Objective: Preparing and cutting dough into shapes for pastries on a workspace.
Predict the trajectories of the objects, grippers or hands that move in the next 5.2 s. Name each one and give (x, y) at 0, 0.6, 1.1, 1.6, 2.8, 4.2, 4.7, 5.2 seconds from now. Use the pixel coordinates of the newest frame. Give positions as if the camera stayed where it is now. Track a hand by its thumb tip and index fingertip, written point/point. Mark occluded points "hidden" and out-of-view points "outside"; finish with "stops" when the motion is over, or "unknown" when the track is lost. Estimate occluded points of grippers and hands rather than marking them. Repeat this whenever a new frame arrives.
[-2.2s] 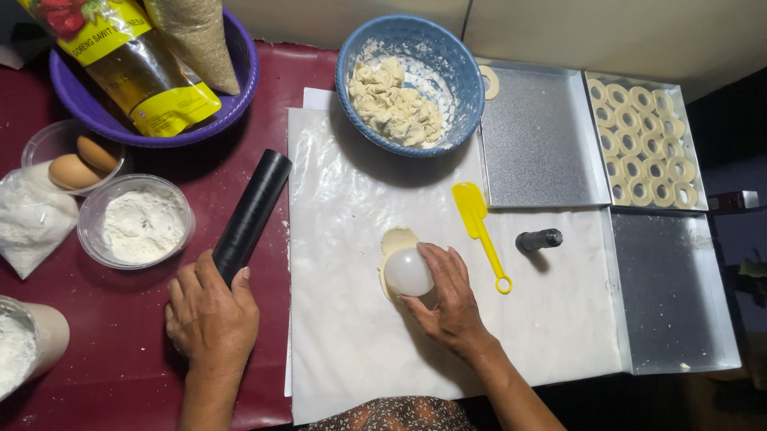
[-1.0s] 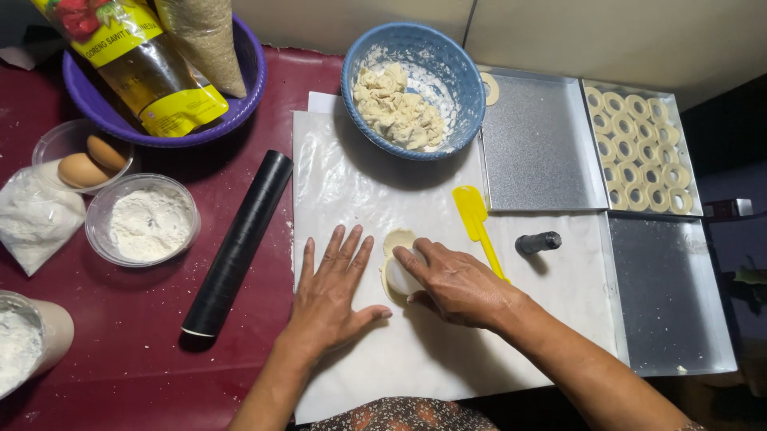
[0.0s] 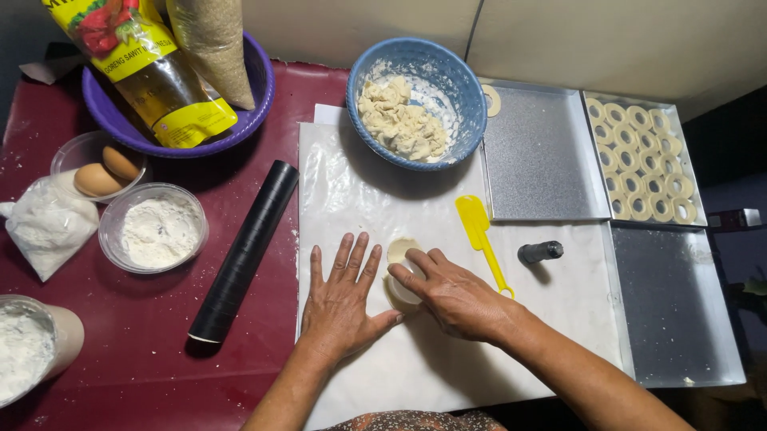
translucent white cup cutter: (406, 281) (405, 283) (407, 285) (404, 287) (470, 302) (522, 319) stops
small black cylindrical cutter: (541, 251) (541, 251) (541, 251) (541, 251) (541, 251) (425, 278) (414, 281) (410, 280)
left hand: (406, 320)/(378, 244) (404, 319)/(376, 246) (400, 320)/(373, 246) (400, 323)/(377, 248) (403, 320)/(377, 245) (395, 302)/(369, 243) stops
right hand: (425, 301)/(396, 261) (416, 304)/(402, 259) (398, 311)/(407, 254) (425, 305)/(396, 262) (469, 329)/(478, 269) (433, 289)/(428, 261) (424, 294)/(413, 264) (424, 288)/(419, 274)

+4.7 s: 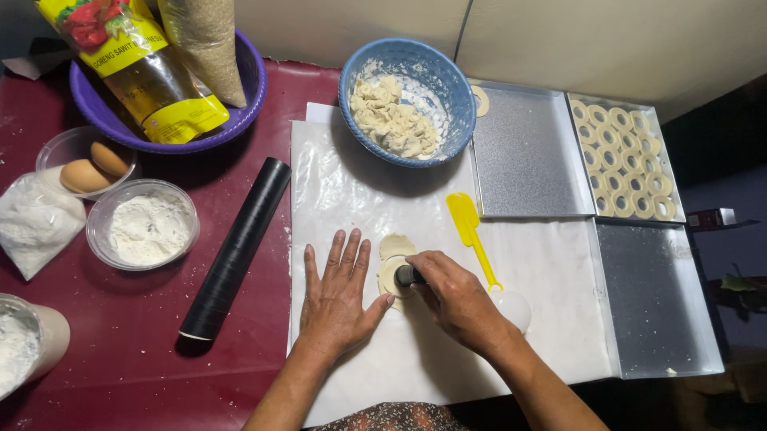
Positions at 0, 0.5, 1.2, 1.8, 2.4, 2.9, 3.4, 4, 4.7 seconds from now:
small black cylindrical cutter: (409, 275) (404, 276) (403, 276) (402, 278) (440, 271) (523, 261) stops
flat dough sheet trimming: (395, 249) (395, 249) (395, 249) (395, 249) (395, 249) (406, 249) (376, 310) (386, 305) (373, 308)
left hand: (390, 299)/(363, 241) (389, 299)/(364, 241) (390, 299)/(366, 240) (387, 302)/(365, 241) (391, 298)/(365, 242) (395, 245)/(392, 240) (344, 317)/(351, 312) (385, 320)/(376, 294) (362, 315)/(374, 292)
right hand: (418, 289)/(407, 259) (418, 283)/(413, 269) (410, 280)/(415, 271) (423, 286)/(405, 273) (446, 276)/(446, 258) (528, 265)/(536, 250) (517, 264)/(531, 248) (404, 278)/(404, 270) (405, 279)/(409, 277)

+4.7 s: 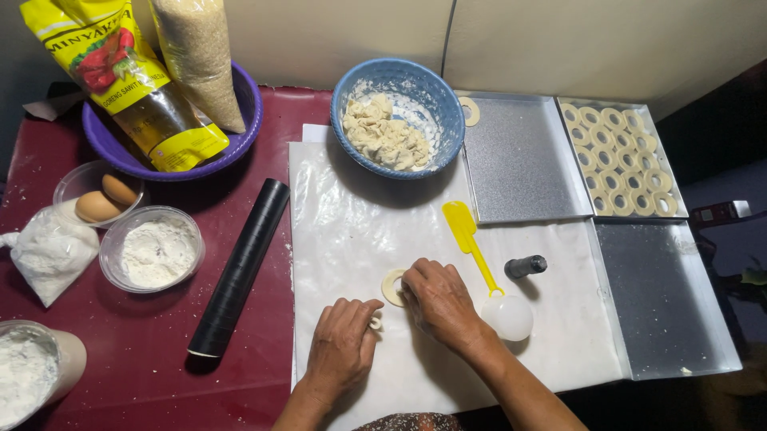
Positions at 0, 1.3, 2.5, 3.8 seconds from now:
yellow plastic spatula: (467, 241) (467, 241) (458, 289) (424, 317)
dough ring: (394, 287) (394, 287) (394, 287) (411, 293)
flat dough sheet trimming: (375, 321) (375, 342) hidden hidden
left hand: (365, 329)/(376, 305) (381, 342)/(385, 300) (385, 332)/(384, 327) (378, 332)/(378, 319)
right hand: (406, 290)/(409, 288) (390, 336)/(388, 327) (485, 313)/(474, 286) (456, 339)/(440, 309)

